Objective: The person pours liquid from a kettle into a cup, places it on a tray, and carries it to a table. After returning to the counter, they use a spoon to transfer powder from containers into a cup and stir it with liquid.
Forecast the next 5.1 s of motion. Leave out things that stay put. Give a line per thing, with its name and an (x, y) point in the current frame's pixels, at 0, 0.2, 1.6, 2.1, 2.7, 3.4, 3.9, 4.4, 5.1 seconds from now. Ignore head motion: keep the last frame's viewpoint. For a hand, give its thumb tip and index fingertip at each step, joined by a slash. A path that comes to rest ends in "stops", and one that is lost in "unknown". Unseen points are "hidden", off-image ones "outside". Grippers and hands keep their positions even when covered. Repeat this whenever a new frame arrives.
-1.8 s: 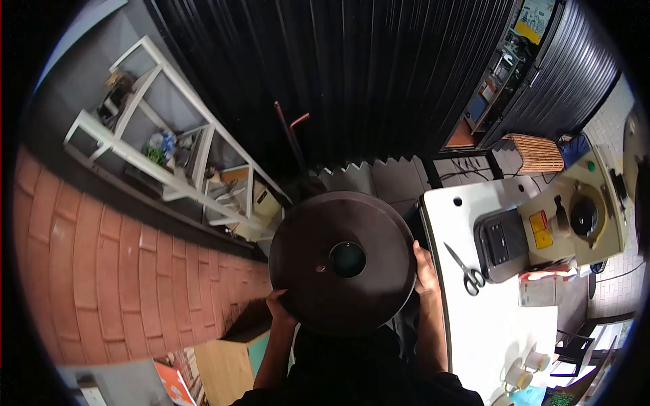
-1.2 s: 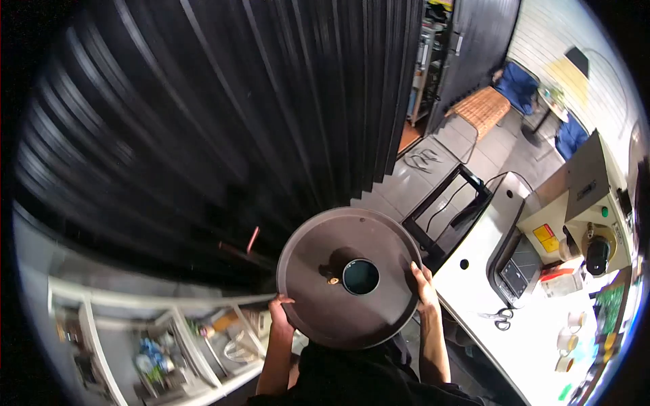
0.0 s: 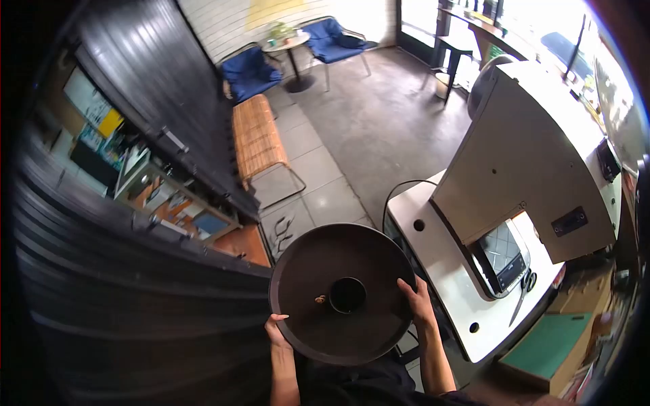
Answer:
round brown tray: (342, 294) (337, 253) (336, 79) (355, 52) (398, 29) (426, 14) (438, 16) (442, 19) (444, 20)
black cup with brown handle: (346, 295) (341, 256) (342, 83) (360, 55) (403, 31) (432, 14) (443, 17) (445, 20) (447, 22)
left hand: (276, 314)/(287, 306) (271, 261)/(277, 263) (300, 85)/(306, 85) (326, 51)/(331, 52) (373, 23)/(379, 24) (406, 9)/(412, 11) (420, 9)/(425, 11) (423, 10)/(428, 12) (424, 11)/(430, 14)
right hand: (398, 279)/(396, 272) (392, 247)/(395, 241) (366, 74)/(369, 77) (381, 52)/(381, 55) (424, 32)/(423, 36) (448, 18)/(445, 20) (458, 22)/(458, 27) (467, 17)/(473, 13) (475, 25)/(478, 22)

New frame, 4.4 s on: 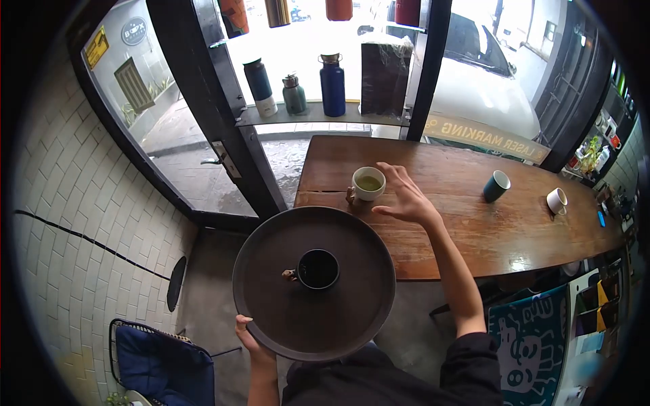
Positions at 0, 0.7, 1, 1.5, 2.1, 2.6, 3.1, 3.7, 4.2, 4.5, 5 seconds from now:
round brown tray: (314, 283) (322, 282) (327, 279) (331, 277) (332, 281) (331, 292) stops
black cup with brown handle: (318, 270) (325, 271) (330, 266) (336, 263) (339, 253) (368, 184) (375, 187) stops
white cup with brown handle: (369, 184) (409, 198) (451, 210) (460, 208) (460, 208) (460, 208) (460, 208) (460, 208) (460, 208) (455, 214) (431, 242)
left hand: (245, 315)/(260, 298) (252, 318)/(272, 301) (258, 316)/(271, 300) (265, 314)/(281, 297) (270, 321)/(285, 304) (273, 336)/(276, 329) (262, 335)/(281, 324) (259, 317)/(277, 305) stops
right hand: (375, 204)/(380, 163) (411, 213)/(402, 179) (452, 227)/(444, 192) (392, 260)/(380, 195) (351, 266)/(325, 231) (374, 201)/(361, 168) (380, 201)/(374, 160) (442, 236)/(450, 227) (444, 212)/(439, 209) (455, 217)/(449, 224) (441, 255)/(432, 262)

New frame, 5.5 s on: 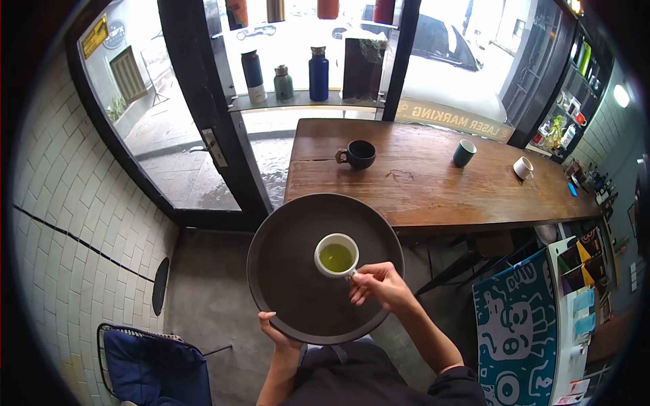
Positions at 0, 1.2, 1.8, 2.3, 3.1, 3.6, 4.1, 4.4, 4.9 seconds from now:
round brown tray: (325, 270) (310, 352) (333, 357) (341, 349) (337, 350) (340, 348) (411, 352) (464, 373) outside
white cup with brown handle: (336, 256) (307, 329) (332, 285) (343, 269) (340, 271) (353, 306) (428, 351) (486, 377) outside
left hand: (266, 309)/(283, 292) (293, 396)/(291, 380) (324, 393)/(322, 383) (334, 384)/(331, 374) (328, 385)/(328, 374) (313, 377)/(316, 366) (362, 358)/(379, 347) (429, 366)/(446, 360) (484, 389)/(490, 392)
right hand: (356, 273)/(349, 279) (326, 333)/(331, 340) (340, 288)/(343, 293) (342, 270)/(349, 268) (345, 266)/(346, 273) (366, 311)/(368, 319) (430, 359)/(428, 368) (478, 387)/(471, 389) outside

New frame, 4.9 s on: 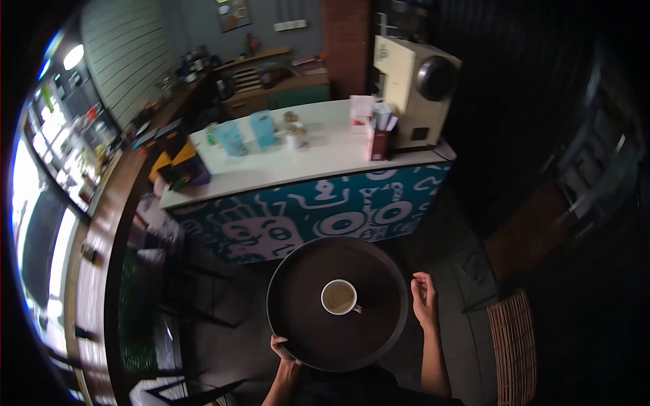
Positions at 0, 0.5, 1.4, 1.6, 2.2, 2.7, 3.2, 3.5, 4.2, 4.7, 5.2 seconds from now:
round brown tray: (337, 303) (432, 240) (496, 168) (492, 145) (465, 113) (432, 93) (387, 83) (358, 81) (311, 89) (298, 91) (295, 88)
white cup with brown handle: (339, 297) (441, 240) (500, 165) (495, 142) (466, 109) (433, 90) (388, 79) (356, 77) (309, 85) (296, 88) (294, 85)
left hand: (279, 336)/(290, 321) (381, 232)/(397, 224) (473, 152)/(474, 155) (476, 130)/(468, 140) (442, 104)/(443, 109) (413, 89)/(412, 94) (375, 84)/(378, 88) (349, 84)/(351, 88) (301, 91)/(303, 96) (283, 96)/(287, 101) (280, 93)/(284, 99)
right hand: (414, 278)/(413, 275) (484, 253)/(479, 259) (526, 177)/(522, 184) (518, 148)/(514, 158) (487, 110)/(486, 119) (452, 88)/(450, 95) (397, 74)/(395, 78) (363, 70)/(361, 74) (318, 80)/(317, 82) (308, 81)/(308, 81) (306, 80)/(305, 77)

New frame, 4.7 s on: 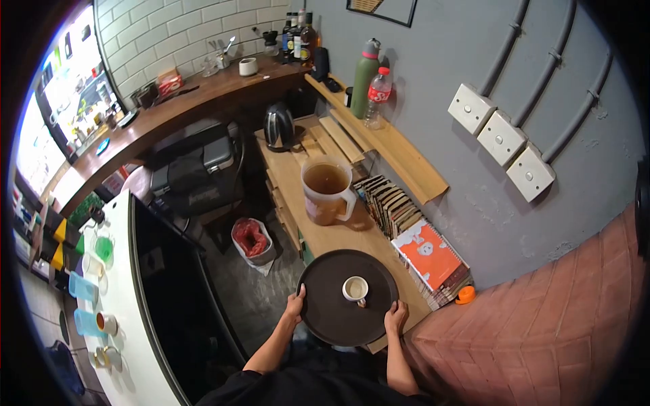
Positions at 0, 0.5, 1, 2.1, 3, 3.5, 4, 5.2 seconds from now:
round brown tray: (347, 297) (358, 284) (360, 282) hidden hidden hidden hidden hidden
white cup with brown handle: (355, 289) (366, 277) (369, 275) (128, 328) (141, 397) stops
white mug with gold handle: (109, 356) (109, 356) (109, 356) (109, 356) (109, 356) (108, 358) (115, 355) (111, 278)
left hand: (302, 281)/(311, 289) (317, 265)/(322, 274) (324, 272)/(314, 275) (136, 333)/(117, 323) (144, 388)/(136, 401) (141, 391)/(132, 401) (145, 396)/(132, 405) (119, 323)/(103, 328)
right hand: (394, 300)/(396, 298) (395, 295)/(403, 287) (366, 285)/(367, 288) (135, 321)/(147, 329) (124, 351)/(119, 348) (117, 352)/(120, 353) (125, 352)/(130, 350) (121, 278)/(128, 277)

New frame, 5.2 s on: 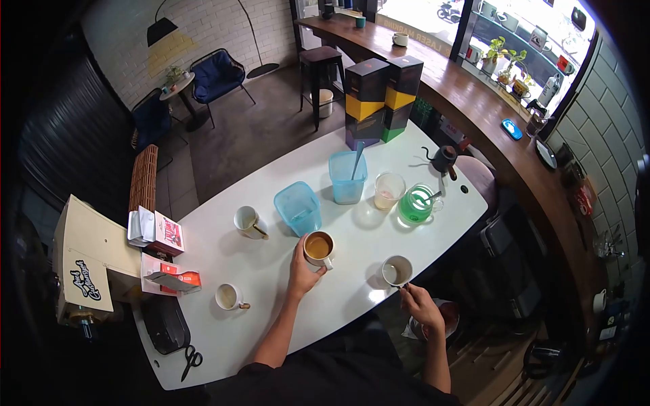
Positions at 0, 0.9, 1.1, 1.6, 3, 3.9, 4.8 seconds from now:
white mug with gold handle: (396, 271) (376, 246) (369, 243) (359, 236) stops
white mug with orange-brown inside: (318, 249) (276, 273) (265, 275) stops
blue plastic container: (298, 208) (298, 208) (298, 208) (298, 208) (298, 208) (317, 214) (328, 211)
metal spoon: (357, 160) (357, 160) (357, 160) (357, 160) (353, 169) (360, 162) (341, 202)
left hand: (329, 264)/(306, 232) (294, 282)/(262, 258) (283, 284)/(250, 261) (280, 289)/(247, 258) (295, 229)/(262, 227) (334, 224)/(294, 198) (339, 223)/(309, 193)
right hand: (401, 288)/(405, 296) (381, 262)/(381, 271) (373, 259)/(373, 267) (362, 256)/(366, 252) (351, 150)/(356, 150) (380, 165)/(379, 159) (355, 198)/(354, 194)

